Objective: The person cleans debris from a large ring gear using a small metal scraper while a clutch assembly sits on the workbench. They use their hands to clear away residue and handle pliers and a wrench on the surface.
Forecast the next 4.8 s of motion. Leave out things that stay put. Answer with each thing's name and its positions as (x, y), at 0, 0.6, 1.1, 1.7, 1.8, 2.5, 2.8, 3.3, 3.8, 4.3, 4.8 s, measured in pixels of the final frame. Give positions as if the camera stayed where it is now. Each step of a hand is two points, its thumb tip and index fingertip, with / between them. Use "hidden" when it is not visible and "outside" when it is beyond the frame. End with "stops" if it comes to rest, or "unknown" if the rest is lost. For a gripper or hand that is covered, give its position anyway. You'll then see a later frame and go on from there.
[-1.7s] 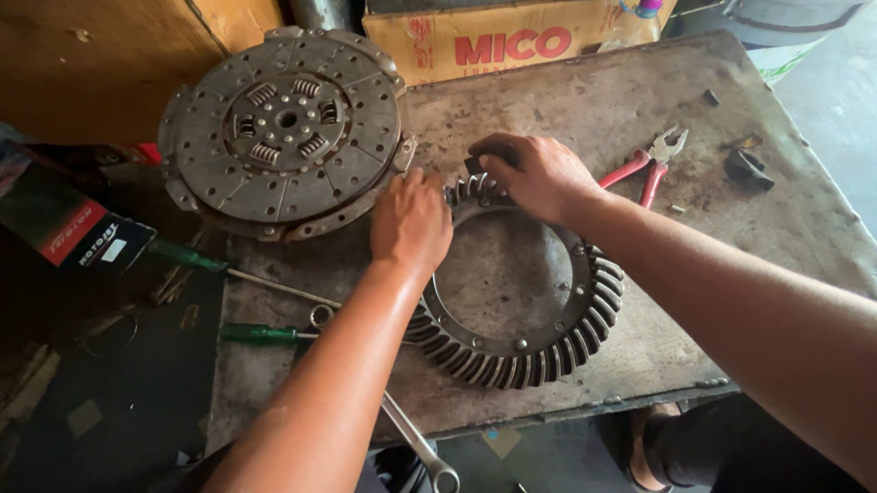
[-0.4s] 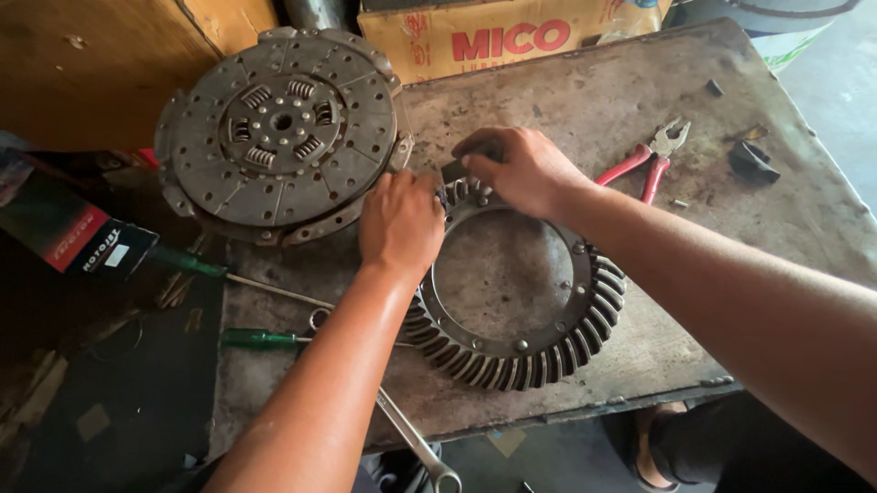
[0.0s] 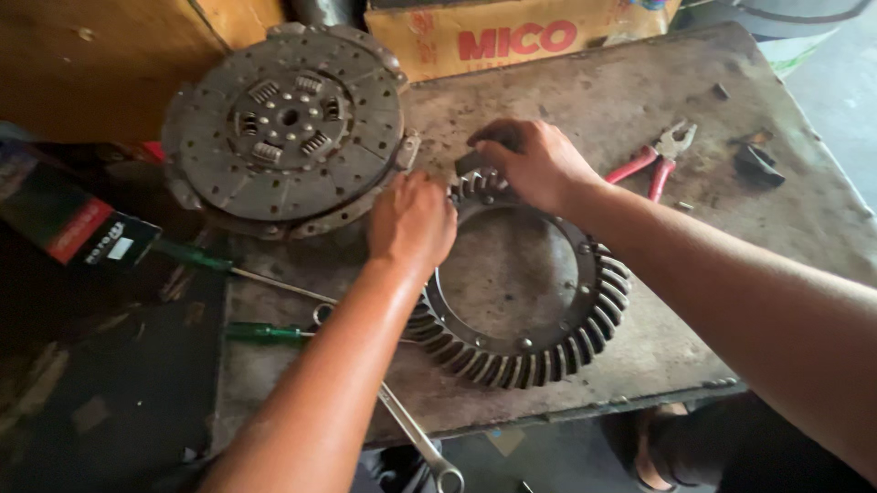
large toothed ring gear: (515, 277) (515, 277) (515, 277) (515, 277) (515, 277) (515, 277) (515, 277) (515, 284) (483, 276) stops
small metal scraper: (474, 160) (488, 156) (483, 161) (489, 149) (488, 149) (487, 145) (483, 143) (483, 144) (484, 139) (479, 142) (486, 151)
small dark rag: hidden hidden hidden hidden hidden hidden (526, 320) (541, 357) (550, 312) (558, 265) (465, 310)
left hand: (445, 203)/(439, 194) (460, 216)/(446, 201) (461, 217)/(440, 183) (453, 216)/(440, 203) (454, 215)/(441, 203) (493, 250)/(487, 244) (523, 329)/(529, 314) (527, 372)/(522, 355) (484, 352)/(473, 343) (571, 270)/(564, 259) (460, 261)/(435, 280)

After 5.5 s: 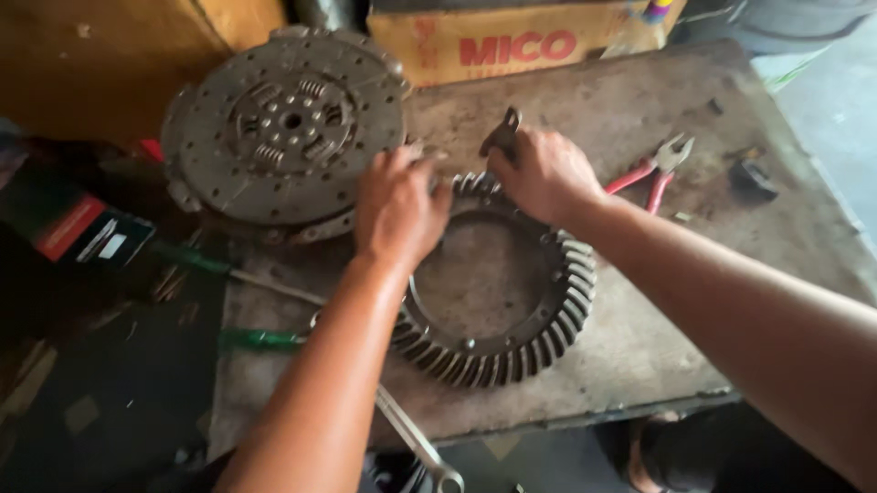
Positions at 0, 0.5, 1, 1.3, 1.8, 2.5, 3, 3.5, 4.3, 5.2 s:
small metal scraper: (503, 137) (498, 136) (487, 134) (493, 129) (494, 134) (494, 130) (483, 155) (479, 190) (472, 193) (456, 192)
left hand: (445, 182)/(440, 157) (509, 209)/(487, 175) (477, 197)/(466, 164) (480, 212)/(470, 170) (482, 223)/(478, 179) (479, 222)/(476, 171) (475, 220)/(468, 173) (475, 225)/(466, 173) (470, 215)/(468, 155) (457, 209)/(454, 178)
right hand: (494, 153)/(494, 150) (482, 152)/(493, 152) (476, 164)/(490, 152) (481, 160)/(496, 149) (482, 163)/(499, 151) (477, 162)/(494, 151) (487, 176)/(483, 136) (482, 217)/(492, 153) (474, 215)/(487, 201) (458, 202)/(451, 165)

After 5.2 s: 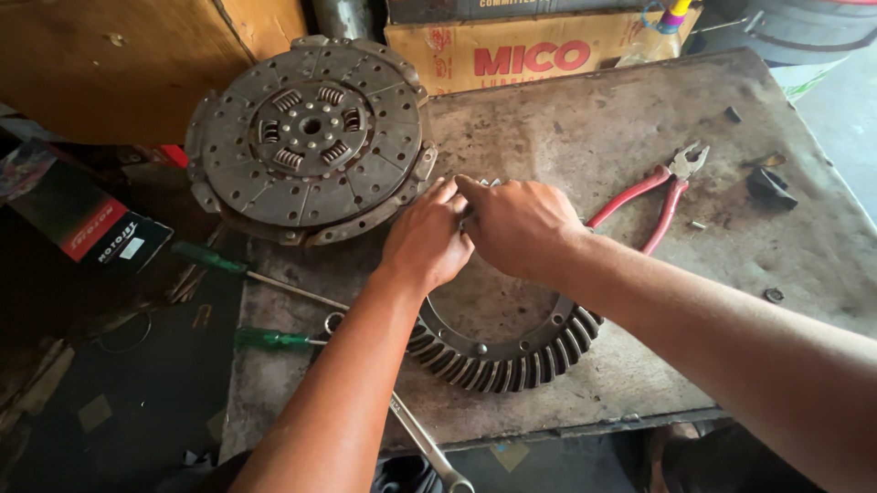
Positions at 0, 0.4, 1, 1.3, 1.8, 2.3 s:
small metal scraper: (467, 208) (479, 201) (489, 170) (493, 132) (519, 178) (514, 175)
left hand: (467, 224)/(464, 193) (470, 228)/(462, 183) (469, 225)/(450, 183) (437, 226)/(434, 229) (482, 230)/(477, 181) (477, 208)/(477, 194)
right hand: (470, 218)/(462, 180) (483, 223)/(470, 174) (483, 180)/(485, 163) (509, 163)/(500, 141) (512, 195)/(502, 182) (510, 196)/(503, 182)

